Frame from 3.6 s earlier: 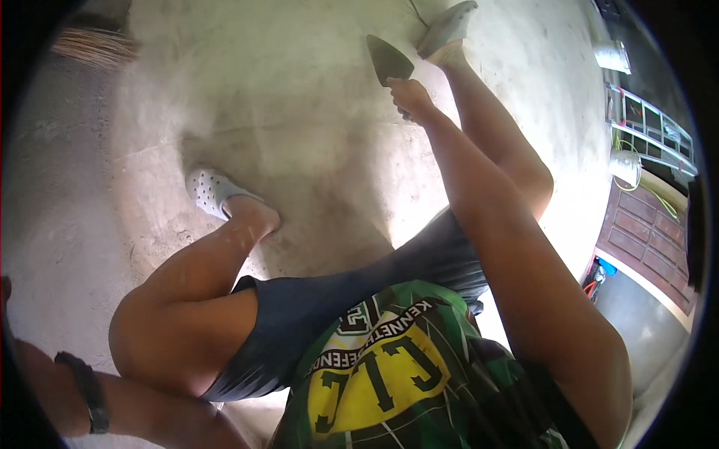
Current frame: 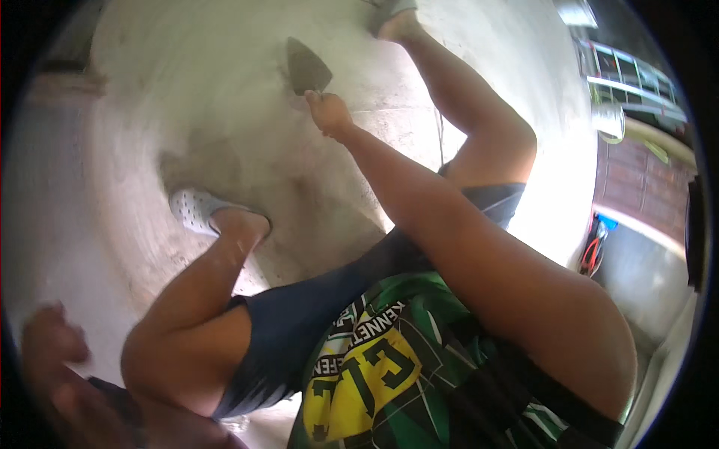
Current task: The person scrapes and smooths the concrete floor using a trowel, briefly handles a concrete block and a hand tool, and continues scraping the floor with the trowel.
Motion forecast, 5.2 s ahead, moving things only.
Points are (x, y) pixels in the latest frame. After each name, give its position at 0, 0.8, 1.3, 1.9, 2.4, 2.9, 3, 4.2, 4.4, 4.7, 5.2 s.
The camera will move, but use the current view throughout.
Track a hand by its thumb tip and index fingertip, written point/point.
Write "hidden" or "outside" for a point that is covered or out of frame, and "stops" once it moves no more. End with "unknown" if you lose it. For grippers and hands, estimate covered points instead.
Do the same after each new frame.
pointed metal trowel: (308, 71) (372, 59) (370, 92) (380, 81) (350, 85) (348, 93) (340, 93) (360, 113) (353, 119) (353, 124) (392, 91)
right hand: (312, 95)/(322, 112) (360, 75)/(359, 97) (364, 119)/(368, 124) (373, 105)/(378, 112) (357, 105)/(366, 106) (367, 112)/(373, 120) (364, 108)/(372, 117) (376, 128)/(386, 136) (372, 129)/(384, 134) (368, 129)/(383, 133) (386, 115)/(398, 126)

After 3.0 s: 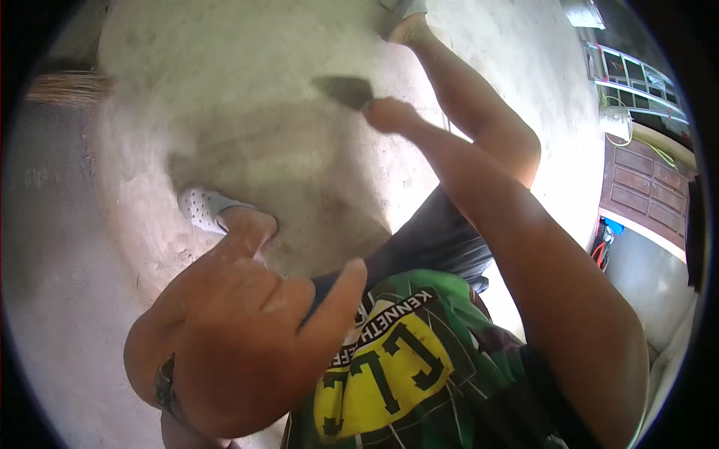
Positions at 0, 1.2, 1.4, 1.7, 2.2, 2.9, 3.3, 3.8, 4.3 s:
pointed metal trowel: (351, 93) (370, 114) (363, 120) (363, 125) (402, 92) (359, 93) (318, 128) (303, 131) (380, 73)
left hand: (328, 327)/(338, 279) (344, 323)/(360, 271) (393, 360)/(418, 292) (418, 441)/(458, 328) (427, 412)/(450, 342) (386, 341)/(393, 298) (383, 335)/(387, 293) (381, 337)/(385, 296) (376, 344)/(378, 301)
right hand: (375, 109)/(382, 118) (386, 129)/(395, 138) (382, 130)/(393, 136) (378, 131)/(392, 135) (396, 117)/(407, 128) (375, 115)/(383, 122) (338, 142)/(350, 147) (321, 154)/(323, 151) (381, 95)/(383, 102)

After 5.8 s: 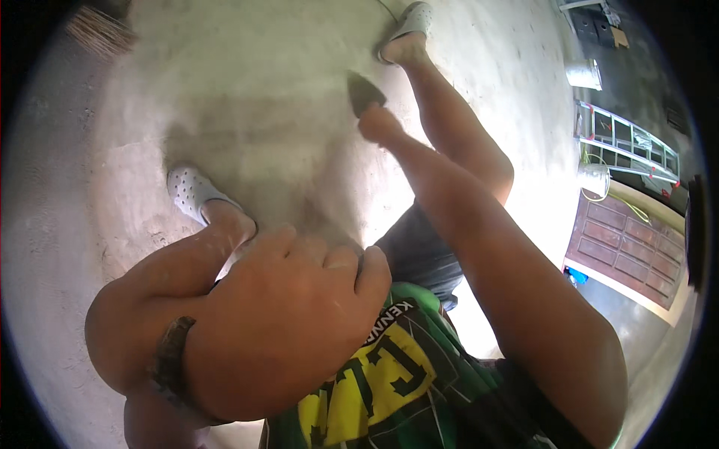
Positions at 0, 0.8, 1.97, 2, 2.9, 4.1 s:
pointed metal trowel: (365, 97) (334, 96) (343, 100) (340, 104) (330, 110) (269, 145)
left hand: (348, 311)/(354, 265) (339, 320)/(343, 271) (341, 316)/(349, 273) (346, 317)/(354, 278) (355, 318)/(352, 306) (326, 310)/(334, 273)
right hand: (362, 123)/(370, 117) (348, 116)/(357, 111) (352, 123)/(360, 115) (342, 132)/(350, 123) (321, 121)/(332, 137) (284, 165)/(291, 165)

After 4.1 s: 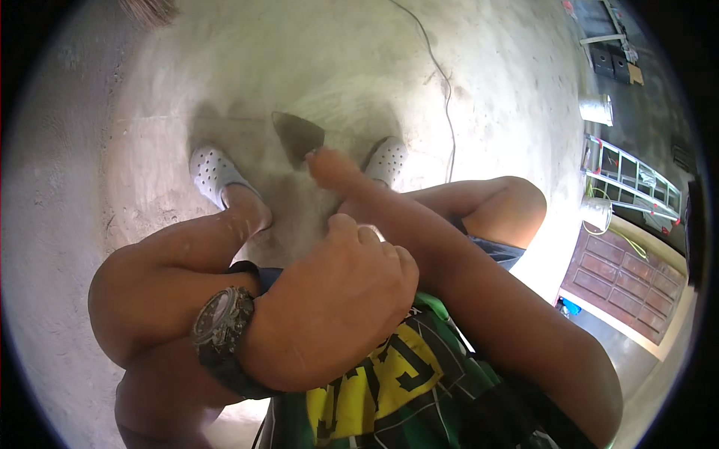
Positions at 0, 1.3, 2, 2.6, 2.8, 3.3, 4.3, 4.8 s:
pointed metal trowel: (300, 138) (313, 132) (336, 140) (340, 131) (383, 119) (390, 113) (372, 109) (378, 112)
left hand: (365, 293)/(377, 258) (370, 298)/(377, 269) (370, 301)/(378, 272) (372, 302)/(376, 278) (370, 298)/(377, 272) (373, 306)/(379, 268) (389, 303)/(398, 263) (374, 302)/(387, 261)
right hand: (313, 160)/(318, 162) (335, 156)/(335, 154) (338, 165)/(345, 168) (347, 150)/(353, 157) (371, 140)/(373, 141) (372, 126)/(373, 140) (374, 123)/(371, 139) (364, 129)/(369, 144)

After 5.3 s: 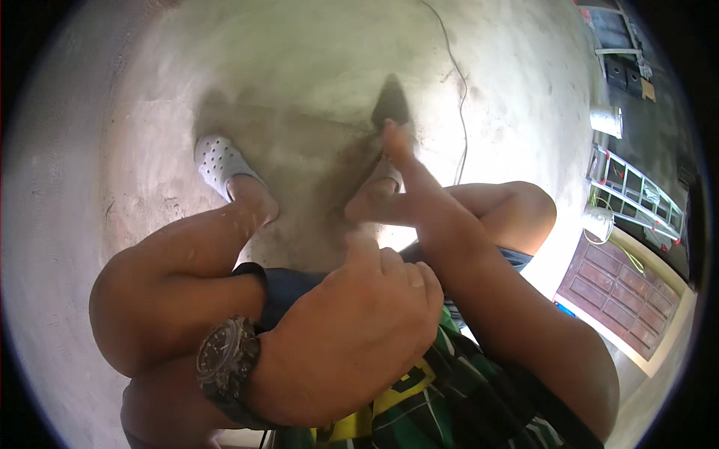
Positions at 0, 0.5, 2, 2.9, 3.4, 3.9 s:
pointed metal trowel: (390, 107) (371, 103) (307, 122) (426, 90) (338, 93) (312, 128)
left hand: (395, 320)/(407, 275) (399, 317)/(411, 272) (411, 311)/(399, 293) (405, 307)/(410, 274) (418, 316)/(408, 283) (418, 326)/(406, 290)
right hand: (382, 122)/(385, 133) (361, 122)/(367, 135) (322, 140)/(333, 142) (404, 117)/(408, 120) (341, 111)/(348, 122) (334, 151)/(343, 140)

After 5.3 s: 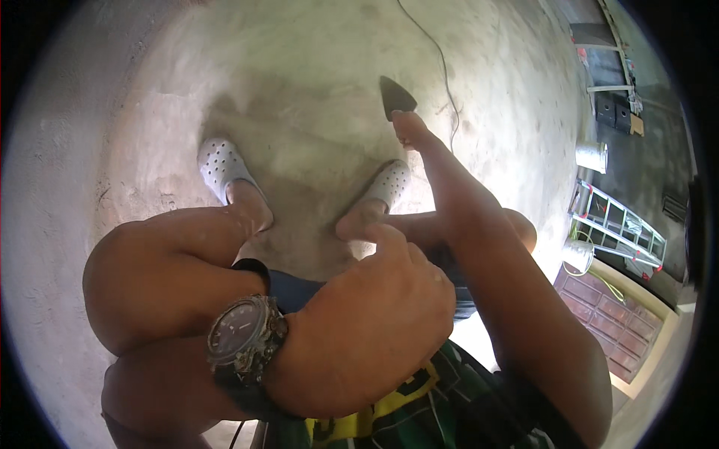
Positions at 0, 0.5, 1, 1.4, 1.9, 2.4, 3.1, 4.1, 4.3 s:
pointed metal trowel: (397, 100) (389, 108) (380, 105) (334, 120) (339, 121) (341, 109) (343, 115) (367, 67) (337, 67)
left hand: (412, 322)/(405, 293) (413, 309)/(414, 289) (385, 301)/(386, 283) (391, 306)/(381, 285) (408, 313)/(392, 289) (388, 308)/(387, 293) (391, 300)/(387, 284) (403, 290)/(391, 270) (400, 281)/(387, 267)
right hand: (394, 124)/(395, 130) (373, 139)/(371, 137) (388, 120)/(392, 135) (345, 135)/(356, 145) (351, 137)/(357, 131) (353, 121)/(360, 123) (362, 136)/(363, 125) (349, 85)/(350, 99) (338, 86)/(344, 99)

